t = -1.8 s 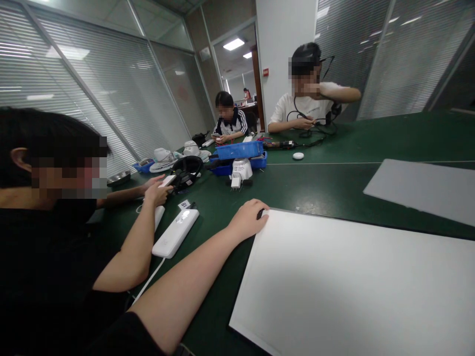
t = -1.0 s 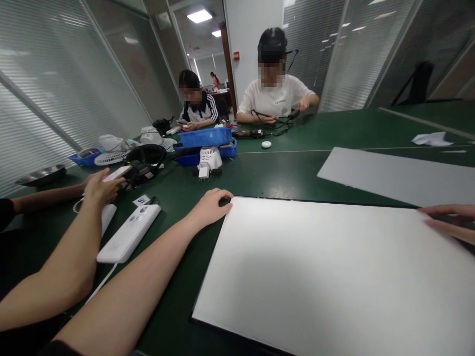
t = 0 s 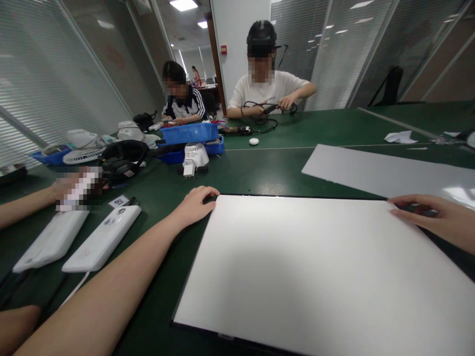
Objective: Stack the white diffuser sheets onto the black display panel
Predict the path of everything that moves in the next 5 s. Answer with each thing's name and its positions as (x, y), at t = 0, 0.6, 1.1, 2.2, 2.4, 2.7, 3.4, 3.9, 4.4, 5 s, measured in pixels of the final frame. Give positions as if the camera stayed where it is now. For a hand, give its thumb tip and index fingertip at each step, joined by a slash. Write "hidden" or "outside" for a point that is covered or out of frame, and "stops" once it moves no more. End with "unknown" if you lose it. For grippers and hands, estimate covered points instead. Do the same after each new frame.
white diffuser sheet: (312, 265) (309, 266) (305, 267) (308, 268) (307, 266) (306, 263) (305, 264) (301, 264) (302, 266) (306, 267)

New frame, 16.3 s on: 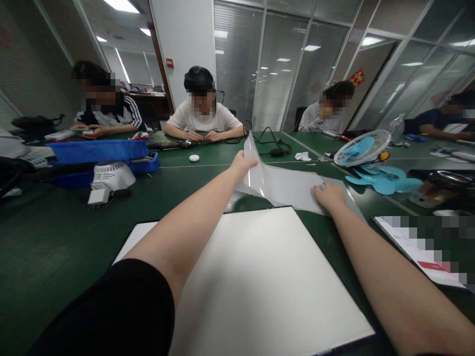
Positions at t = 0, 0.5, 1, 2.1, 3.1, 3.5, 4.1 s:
translucent white diffuser sheet: (286, 184) (309, 163) (267, 205) (225, 275) (228, 280) (230, 283) (220, 295)
left hand: (260, 162)/(255, 155) (276, 170)/(274, 159) (181, 210)/(165, 211) (126, 271)/(129, 280) (136, 257)/(150, 231) (131, 243)/(138, 226) (135, 245)/(139, 227)

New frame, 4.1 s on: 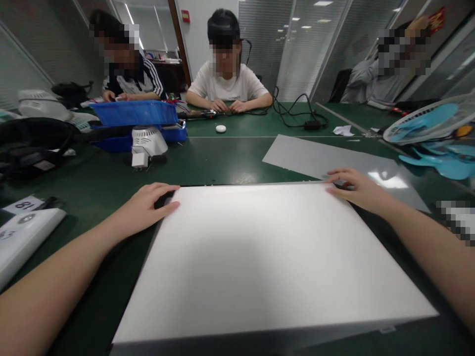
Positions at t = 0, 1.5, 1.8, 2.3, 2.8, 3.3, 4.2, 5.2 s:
left hand: (182, 203)/(179, 189) (182, 200)/(179, 188) (182, 201)/(178, 188) (184, 201)/(179, 189) (237, 278)/(247, 257) (256, 309)/(262, 296) (262, 314)/(268, 302) (263, 305)/(265, 300)

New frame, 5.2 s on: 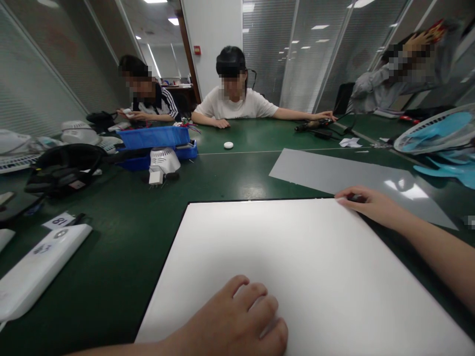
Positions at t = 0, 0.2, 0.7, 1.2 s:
left hand: (276, 329)/(277, 324) (275, 333)/(276, 323) (273, 339)/(273, 323) (274, 346)/(276, 323)

